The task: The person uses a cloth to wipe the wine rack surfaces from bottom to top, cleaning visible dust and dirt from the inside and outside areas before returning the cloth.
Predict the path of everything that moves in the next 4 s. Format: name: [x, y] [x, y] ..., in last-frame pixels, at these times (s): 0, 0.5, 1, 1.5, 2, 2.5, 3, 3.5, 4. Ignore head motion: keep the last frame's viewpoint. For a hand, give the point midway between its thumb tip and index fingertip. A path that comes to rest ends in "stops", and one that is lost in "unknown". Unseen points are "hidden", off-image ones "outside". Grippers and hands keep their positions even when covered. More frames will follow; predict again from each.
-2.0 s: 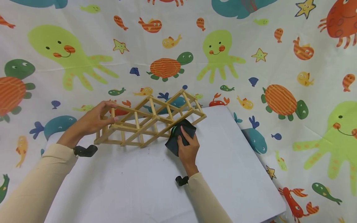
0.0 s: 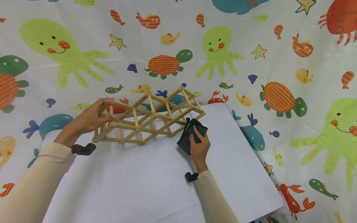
dark folded cloth: [191, 134] [180, 140] [179, 141] [179, 143] [171, 148] [170, 143] [167, 144] [155, 143] [155, 142]
right hand: [190, 129] [179, 134] [177, 134] [176, 136] [166, 140] [166, 139] [164, 140] [150, 140] [149, 139]

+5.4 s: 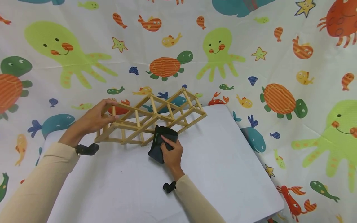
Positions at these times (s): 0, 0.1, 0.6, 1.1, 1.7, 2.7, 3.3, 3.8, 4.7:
dark folded cloth: [162, 143] [158, 145] [156, 150] [155, 150] [141, 158] [112, 154] [133, 156] [137, 156] [139, 154]
right hand: [158, 140] [155, 142] [152, 145] [150, 145] [133, 154] [107, 155] [127, 152] [132, 151] [135, 147]

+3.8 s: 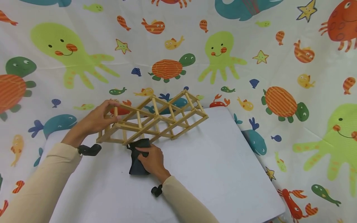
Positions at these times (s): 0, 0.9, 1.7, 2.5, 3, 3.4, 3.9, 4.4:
dark folded cloth: [139, 157] [141, 155] [166, 136] [174, 99] [198, 80] [195, 92] [193, 91] [206, 90]
right hand: [133, 152] [137, 148] [161, 134] [168, 95] [192, 76] [190, 90] [189, 91] [201, 91]

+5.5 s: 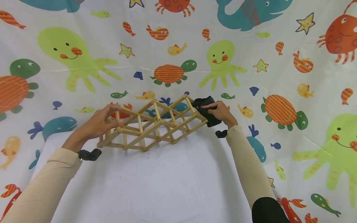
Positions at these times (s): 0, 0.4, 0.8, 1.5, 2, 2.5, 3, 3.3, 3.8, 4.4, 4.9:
dark folded cloth: [207, 110] [212, 108] [211, 115] [209, 116] [209, 113] [216, 117] [201, 93] [195, 99] [194, 93] [194, 99] [190, 98]
right hand: [202, 110] [208, 108] [207, 114] [203, 113] [202, 108] [209, 112] [196, 92] [190, 101] [189, 94] [191, 101] [187, 101]

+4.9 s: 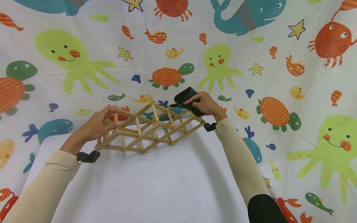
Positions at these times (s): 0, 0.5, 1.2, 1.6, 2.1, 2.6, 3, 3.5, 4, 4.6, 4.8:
dark folded cloth: [189, 101] [196, 90] [202, 106] [197, 99] [202, 104] [183, 87] [163, 95] [161, 100] [167, 103] [171, 106] [167, 106]
right hand: [186, 104] [191, 91] [197, 104] [193, 97] [196, 101] [177, 84] [155, 94] [157, 102] [162, 103] [166, 106] [162, 106]

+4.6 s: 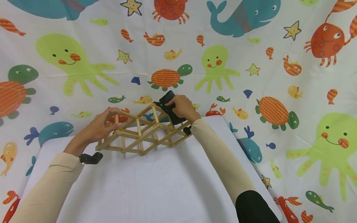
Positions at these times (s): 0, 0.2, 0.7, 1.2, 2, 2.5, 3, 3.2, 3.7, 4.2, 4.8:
dark folded cloth: [170, 107] [166, 107] [177, 96] [172, 106] [171, 105] [172, 113] [170, 113] [170, 115] [170, 113] [170, 110] [173, 107]
right hand: [165, 107] [161, 107] [173, 95] [167, 103] [165, 103] [167, 114] [166, 115] [168, 118] [167, 116] [165, 110] [166, 107]

